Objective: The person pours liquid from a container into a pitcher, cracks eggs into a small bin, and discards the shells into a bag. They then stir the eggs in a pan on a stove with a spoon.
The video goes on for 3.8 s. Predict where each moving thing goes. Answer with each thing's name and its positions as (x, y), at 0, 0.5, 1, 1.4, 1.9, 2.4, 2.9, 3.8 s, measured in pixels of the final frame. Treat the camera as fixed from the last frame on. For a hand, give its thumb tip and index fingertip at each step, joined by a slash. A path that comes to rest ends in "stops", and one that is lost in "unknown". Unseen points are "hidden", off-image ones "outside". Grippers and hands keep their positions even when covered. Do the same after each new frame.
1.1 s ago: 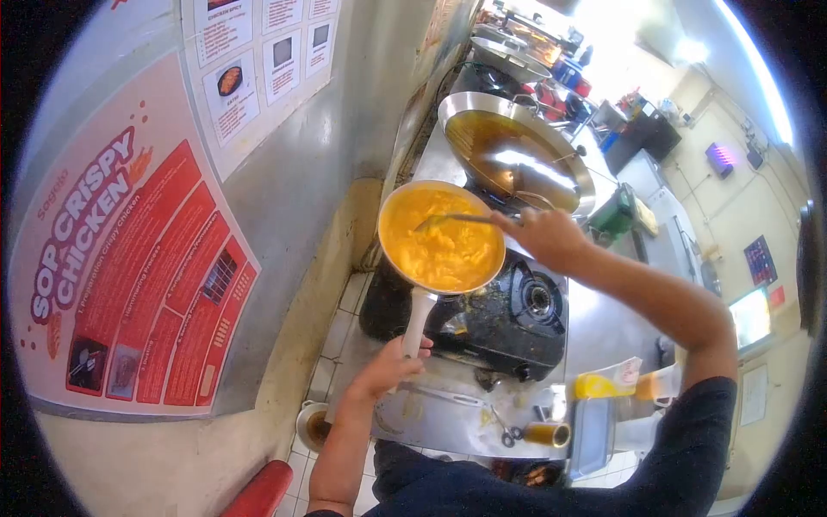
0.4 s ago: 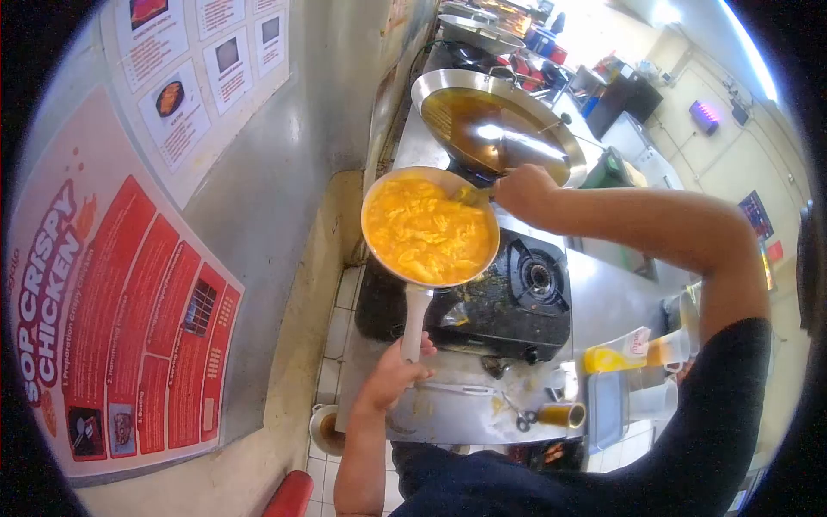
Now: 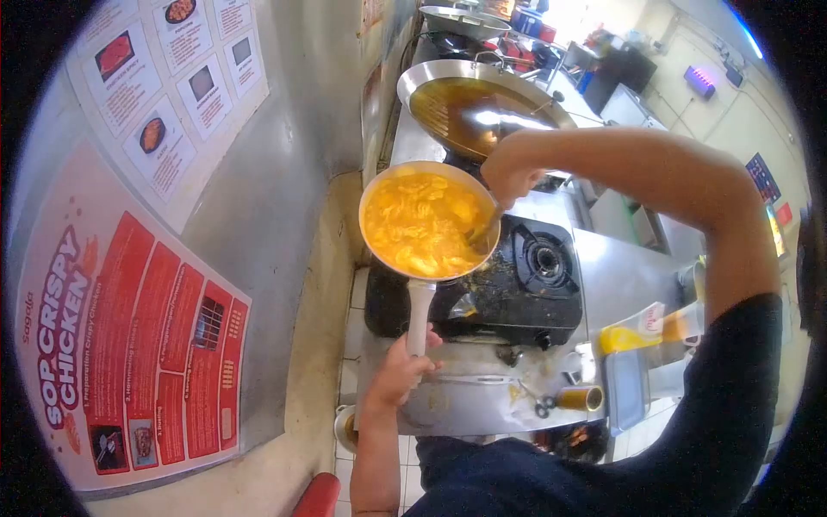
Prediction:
metal spoon: (487, 226) (436, 258) (428, 206) (470, 180) (435, 185) (433, 231) (481, 199) (461, 194)
right hand: (510, 203)/(524, 196) (474, 257)/(472, 267) (456, 214)/(448, 224) (518, 205)/(515, 195) (483, 196)/(479, 188) (503, 222)/(482, 209) (528, 216)/(524, 207) (533, 211)/(510, 189)

